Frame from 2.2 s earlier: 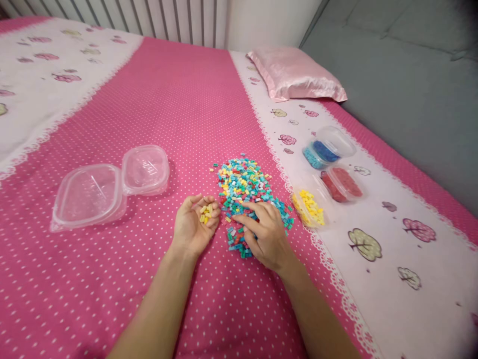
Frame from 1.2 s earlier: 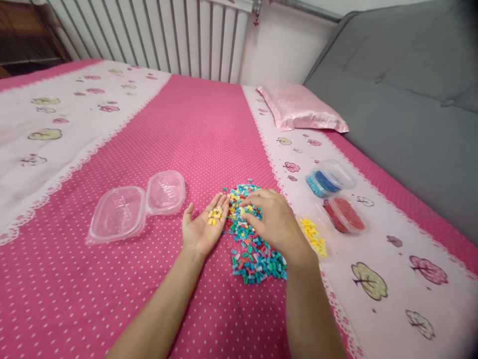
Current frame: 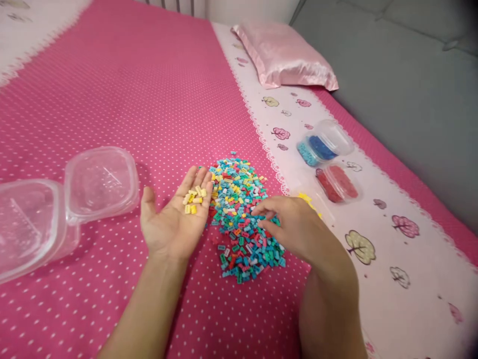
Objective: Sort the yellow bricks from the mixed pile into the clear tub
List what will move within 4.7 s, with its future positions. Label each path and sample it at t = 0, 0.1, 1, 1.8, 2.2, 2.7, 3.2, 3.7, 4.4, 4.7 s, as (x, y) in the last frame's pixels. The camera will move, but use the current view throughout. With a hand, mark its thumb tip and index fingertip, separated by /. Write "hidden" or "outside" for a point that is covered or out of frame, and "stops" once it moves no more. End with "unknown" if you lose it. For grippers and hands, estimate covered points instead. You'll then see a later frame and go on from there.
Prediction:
handful of yellow bricks: (194, 199) (192, 199) (193, 199) (194, 202) (193, 202) (193, 202) (194, 201) (193, 202) (205, 205) (214, 210)
yellow brick: hidden hidden hidden hidden hidden hidden hidden hidden (234, 201) (222, 199)
left hand: (152, 182)/(190, 170) (151, 182)/(187, 170) (152, 184)/(186, 170) (156, 183)/(193, 172) (155, 184)/(193, 172) (156, 184)/(193, 171) (156, 184)/(193, 172) (157, 184)/(191, 171) (169, 185)/(205, 174) (182, 187)/(220, 177)
right hand: (262, 221)/(252, 214) (257, 217)/(247, 212) (256, 210)/(248, 211) (261, 203)/(252, 201) (253, 210)/(245, 210) (253, 222)/(245, 220) (251, 227)/(247, 226) (249, 228)/(244, 229) (239, 204)/(237, 203) (227, 203)/(224, 198)

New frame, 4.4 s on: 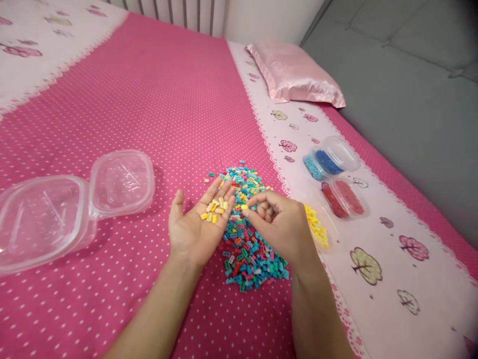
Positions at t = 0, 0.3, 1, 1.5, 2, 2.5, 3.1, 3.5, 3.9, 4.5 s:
handful of yellow bricks: (215, 209) (223, 215) (198, 214) (203, 213) (219, 217) (215, 213) (192, 214) (193, 215) (194, 215) (201, 211)
left hand: (185, 188)/(218, 179) (196, 190)/(231, 183) (184, 193)/(199, 193) (196, 194)/(206, 192) (202, 188)/(233, 183) (194, 187)/(227, 182) (182, 196)/(190, 197) (183, 197)/(192, 198) (186, 197)/(193, 197) (187, 193)/(203, 185)
right hand: (249, 211)/(247, 209) (241, 209)/(238, 204) (257, 213)/(251, 208) (252, 211)/(249, 208) (306, 198)/(320, 187) (272, 198)/(266, 189) (247, 219)/(237, 215) (246, 225)/(237, 220) (242, 222)/(235, 218) (244, 221)/(236, 220)

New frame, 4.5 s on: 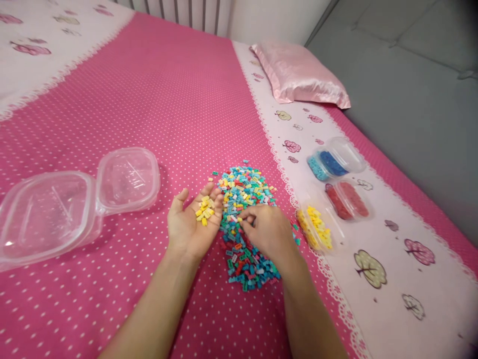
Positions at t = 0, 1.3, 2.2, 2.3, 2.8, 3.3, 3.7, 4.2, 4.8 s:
handful of yellow bricks: (205, 209) (203, 208) (205, 209) (205, 208) (217, 212) (221, 214) (210, 212) (210, 212) (218, 212)
yellow brick: hidden hidden (251, 237) (252, 235) (291, 196) hidden hidden hidden hidden
left hand: (192, 191)/(208, 184) (181, 186)/(207, 180) (185, 186)/(209, 181) (184, 187)/(209, 180) (197, 186)/(226, 181) (201, 187)/(233, 185) (192, 189)/(217, 184) (192, 189)/(213, 183) (198, 186)/(228, 182)
right hand: (247, 220)/(240, 219) (246, 250)/(246, 237) (257, 235)/(254, 237) (257, 232)/(255, 236) (290, 198)/(294, 196) (262, 205)/(257, 198) (251, 240)/(243, 243) (250, 244)/(241, 241) (252, 228)/(247, 231)

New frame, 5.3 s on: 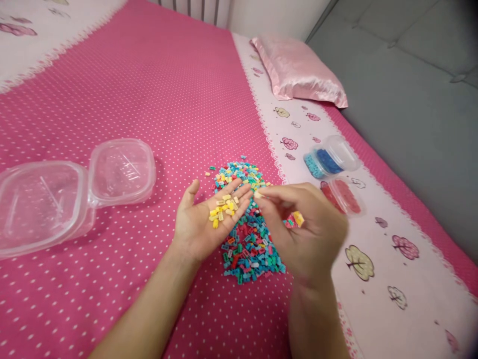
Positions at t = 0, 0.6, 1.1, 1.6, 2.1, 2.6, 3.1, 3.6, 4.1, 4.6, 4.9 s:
handful of yellow bricks: (223, 209) (213, 204) (212, 204) (213, 204) (218, 208) (221, 209) (215, 206) (214, 205) (215, 206) (222, 210) (208, 204)
yellow brick: hidden hidden hidden hidden hidden hidden hidden hidden (257, 235) (240, 199) hidden
left hand: (204, 181)/(238, 181) (192, 176)/(227, 174) (192, 176)/(224, 174) (193, 176)/(225, 174) (199, 179)/(231, 178) (202, 181)/(235, 181) (196, 178)/(226, 177) (194, 177)/(225, 175) (194, 178)/(225, 177) (205, 182)/(238, 181) (188, 180)/(217, 176)
right hand: (263, 198)/(256, 194) (263, 243)/(246, 245) (265, 237)/(253, 238) (261, 238)/(252, 242) (249, 216)/(244, 217) (264, 203)/(256, 196) (271, 243)/(254, 246) (276, 249)/(263, 248) (268, 236)/(262, 239) (247, 205)/(242, 202) (252, 203)/(247, 204)

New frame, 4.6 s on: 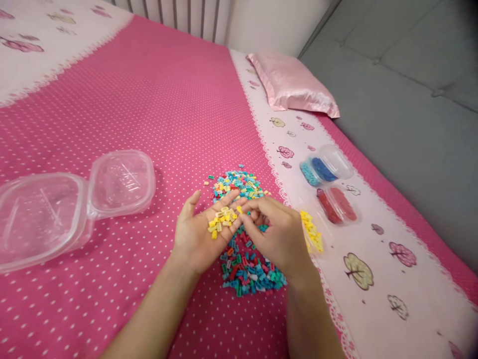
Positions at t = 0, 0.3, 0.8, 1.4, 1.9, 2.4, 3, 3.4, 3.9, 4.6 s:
handful of yellow bricks: (222, 220) (207, 214) (199, 214) (200, 214) (215, 219) (192, 216) (192, 217) (211, 220) (184, 220) (171, 221)
yellow brick: hidden hidden hidden (235, 230) (229, 209) hidden hidden hidden hidden hidden
left hand: (205, 192)/(237, 191) (188, 191)/(217, 186) (184, 193)/(203, 189) (185, 193)/(204, 190) (199, 193)/(229, 188) (184, 197)/(193, 194) (192, 202)/(192, 198) (207, 205)/(215, 196) (182, 199)/(180, 203) (170, 204)/(163, 206)
right hand: (246, 215)/(241, 213) (251, 213)/(246, 214) (238, 235)/(224, 233) (242, 230)/(234, 231) (238, 211)/(231, 210) (256, 209)/(248, 201) (248, 210)/(243, 206) (232, 222)/(228, 219) (218, 199)/(212, 188) (183, 196)/(173, 197)

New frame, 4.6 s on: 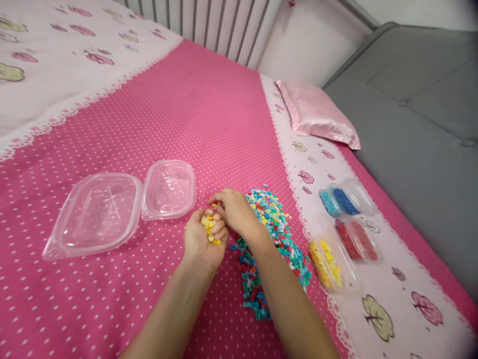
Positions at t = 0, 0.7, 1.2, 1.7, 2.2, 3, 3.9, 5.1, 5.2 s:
handful of yellow bricks: (211, 228) (226, 221) (275, 236) (334, 253) hidden hidden hidden hidden hidden
clear tub of yellow bricks: (331, 263) (331, 263) (331, 263) (331, 263) (331, 263) (341, 245) (326, 225) stops
left hand: (208, 211)/(208, 214) (222, 208)/(225, 201) (260, 223)/(274, 205) (258, 243)/(268, 196) (247, 199)/(248, 187) (266, 220)/(244, 198) (262, 230)/(246, 203) (273, 227)/(274, 206) (272, 223)/(277, 211)
right hand: (217, 205)/(208, 204) (244, 212)/(237, 199) (259, 220)/(236, 212) (343, 238)/(339, 231) (450, 275)/(395, 256) (331, 250)/(363, 243) (295, 219)/(293, 204) (294, 237)/(281, 206) (297, 236)/(284, 209)

